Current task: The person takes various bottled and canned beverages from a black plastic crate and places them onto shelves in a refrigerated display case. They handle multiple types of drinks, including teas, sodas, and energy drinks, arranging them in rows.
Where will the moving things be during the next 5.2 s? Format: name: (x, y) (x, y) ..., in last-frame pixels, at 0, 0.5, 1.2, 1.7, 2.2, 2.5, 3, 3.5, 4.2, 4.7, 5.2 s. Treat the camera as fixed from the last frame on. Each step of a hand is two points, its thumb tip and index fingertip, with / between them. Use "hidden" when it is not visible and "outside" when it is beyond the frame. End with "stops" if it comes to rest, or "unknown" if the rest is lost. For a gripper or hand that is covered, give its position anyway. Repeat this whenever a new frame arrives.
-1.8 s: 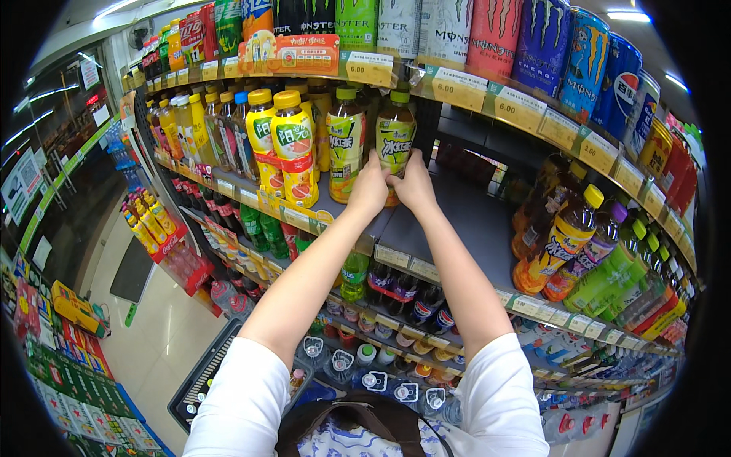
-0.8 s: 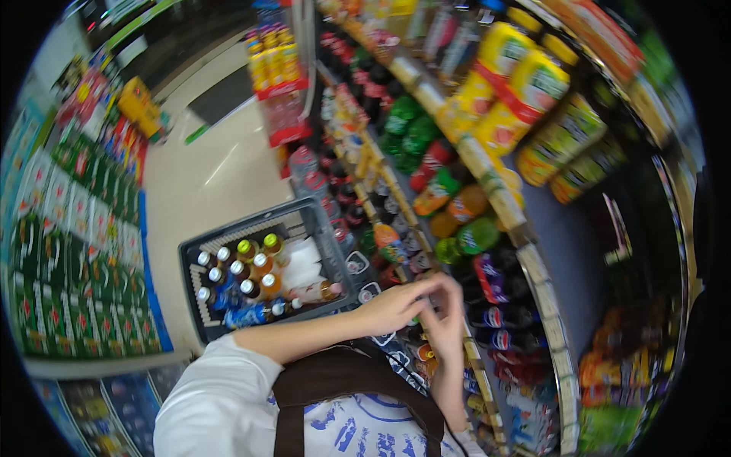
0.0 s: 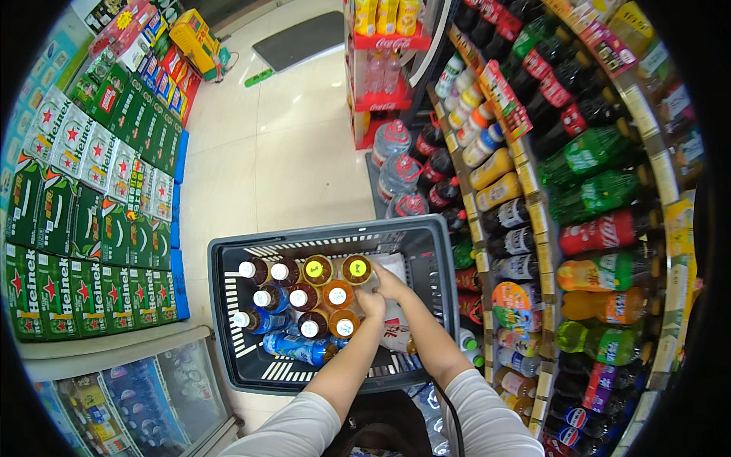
green-capped iced tea bottle: (318, 272) (318, 272) (318, 272) (318, 272) (318, 272) (318, 272) (318, 272) (318, 272) (320, 269) (321, 267) (491, 396)
left hand: (374, 290)/(359, 279) (385, 295)/(360, 288) (613, 406)/(650, 365) unknown
right hand: (374, 289)/(364, 256) (369, 299)/(369, 270) unknown

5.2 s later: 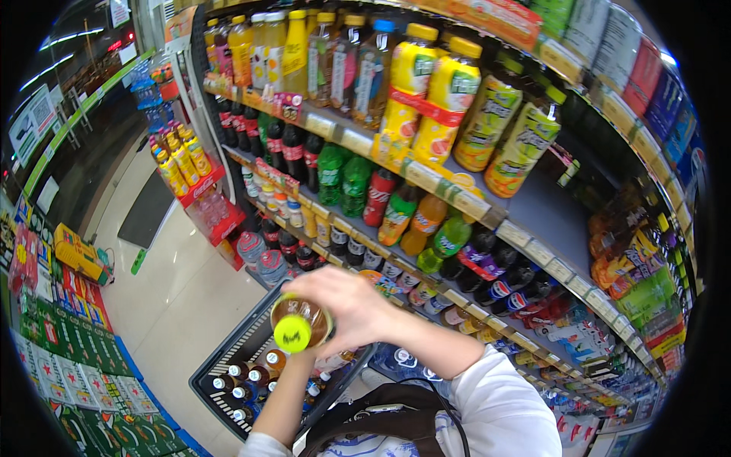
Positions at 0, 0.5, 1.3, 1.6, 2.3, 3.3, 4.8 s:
green-capped iced tea bottle: (300, 324) (490, 109) (485, 113) (480, 110) (482, 117) (491, 125) (491, 125)
left hand: (336, 313)/(312, 291) (478, 171)/(453, 127) (476, 162)/(451, 127) (475, 158)/(445, 124) (470, 167)/(441, 142) (483, 180)/(483, 151) (301, 415)/(289, 400)
right hand: (315, 342)/(292, 286) (485, 180)/(498, 145) (474, 173)/(490, 140) (473, 168)/(489, 136) (469, 181)/(488, 147) (493, 185)/(531, 170) (325, 401)/(318, 395)

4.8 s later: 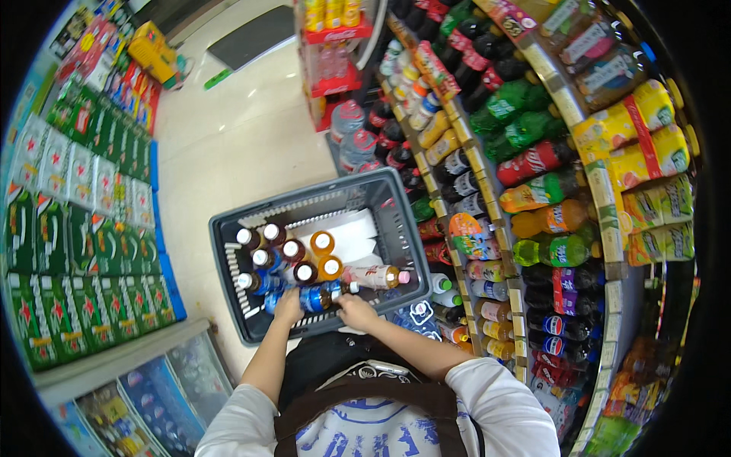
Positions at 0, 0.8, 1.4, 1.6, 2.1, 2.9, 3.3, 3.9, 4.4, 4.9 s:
blue-label bottle with white cap: (312, 298) (307, 294) (325, 282) (350, 289) (650, 367) (686, 300) (686, 270) (678, 316) (679, 328) (675, 346)
left hand: (297, 309)/(295, 287) (303, 306)/(301, 289) (329, 307)/(326, 268) (348, 311)/(346, 267) (586, 331)/(625, 291) (652, 259)/(655, 227) (649, 236)/(651, 201) (646, 295)/(653, 267) (641, 297)/(650, 264) (641, 302)/(652, 268)
right hand: (334, 312)/(330, 302) (335, 306)/(324, 285) (335, 319)/(340, 275) (352, 323)/(365, 278) (572, 314)/(618, 304) (635, 255)/(645, 250) (634, 239)/(645, 233) (639, 289)/(645, 287) (632, 291)/(638, 295) (627, 300)/(636, 303)

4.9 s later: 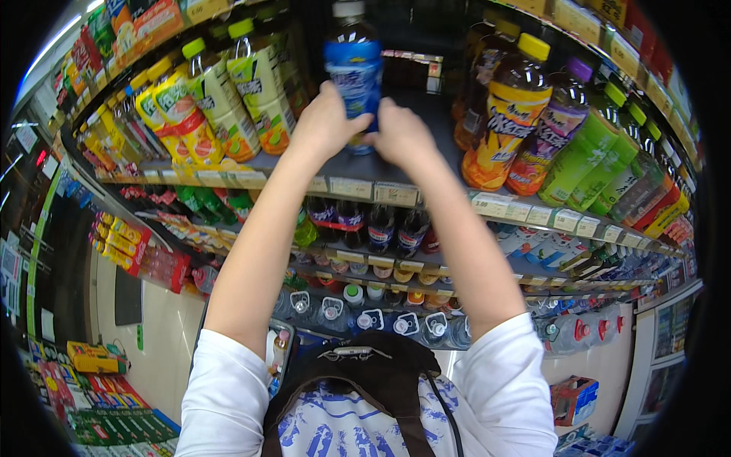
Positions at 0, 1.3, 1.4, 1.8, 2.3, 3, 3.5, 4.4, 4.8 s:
blue-label bottle with white cap: (353, 78) (408, 40) (408, 38) (408, 40) (412, 36) (347, 90) (351, 91) (337, 81) (335, 80)
left hand: (367, 119)/(331, 97) (399, 68)/(383, 61) (400, 66)/(384, 59) (398, 68)/(383, 60) (404, 68)/(383, 59) (357, 136)/(319, 114) (362, 133)/(323, 108) (349, 112)/(312, 88) (348, 109)/(310, 85)
right hand: (365, 139)/(383, 119) (412, 119)/(412, 100) (412, 117)/(412, 97) (412, 117)/(413, 96) (414, 120)/(417, 95) (372, 147)/(375, 128) (392, 137)/(387, 127) (345, 125)/(358, 89) (339, 121)/(354, 88)

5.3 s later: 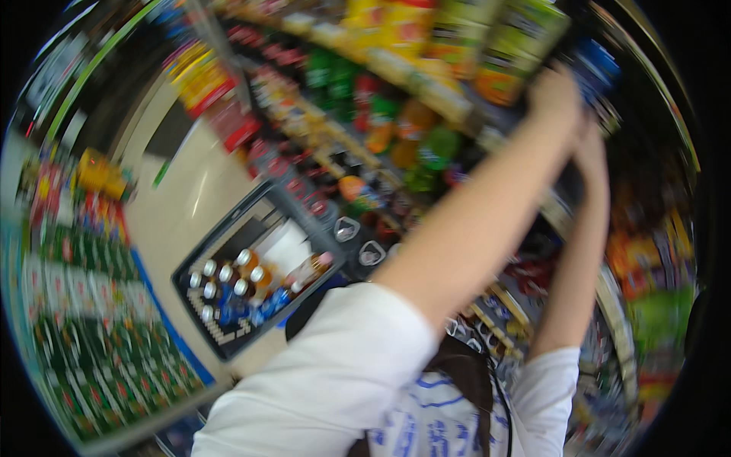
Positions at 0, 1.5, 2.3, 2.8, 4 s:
blue-label bottle with white cap: (589, 71) (570, 65) (552, 53) (550, 43) (554, 40)
left hand: (572, 109)/(550, 68) (562, 98)/(537, 56) (543, 65)/(520, 28) (551, 69)/(524, 27) (551, 70)/(524, 34)
right hand: (561, 117)/(574, 101) (543, 103)/(564, 92) (544, 76)/(556, 71) (540, 76)/(557, 72) (528, 63)/(576, 57)

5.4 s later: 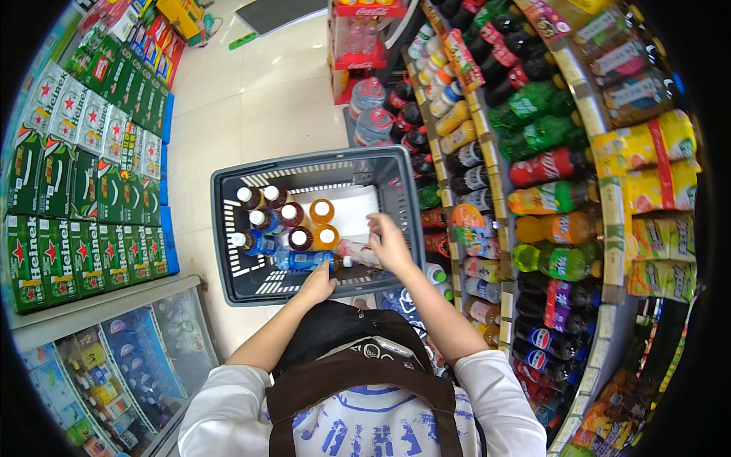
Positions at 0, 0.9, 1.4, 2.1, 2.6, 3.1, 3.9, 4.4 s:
blue-label bottle with white cap: (306, 262) (308, 267) (312, 266) (308, 266) (414, 275) (665, 353) (664, 299) (665, 286)
left hand: (335, 279)/(327, 259) (312, 277)/(320, 258) (310, 274)/(319, 256) (308, 281)/(311, 259) (394, 290)/(403, 251) (621, 356)/(641, 330) (637, 300)/(647, 269) (641, 277)/(651, 248)
right hand: (371, 236)/(369, 217) (340, 269)/(337, 255) (338, 271)/(336, 257) (320, 272)/(323, 268) (449, 321)/(461, 282) (606, 352)/(640, 354) (626, 296)/(635, 296) (627, 287)/(641, 285)

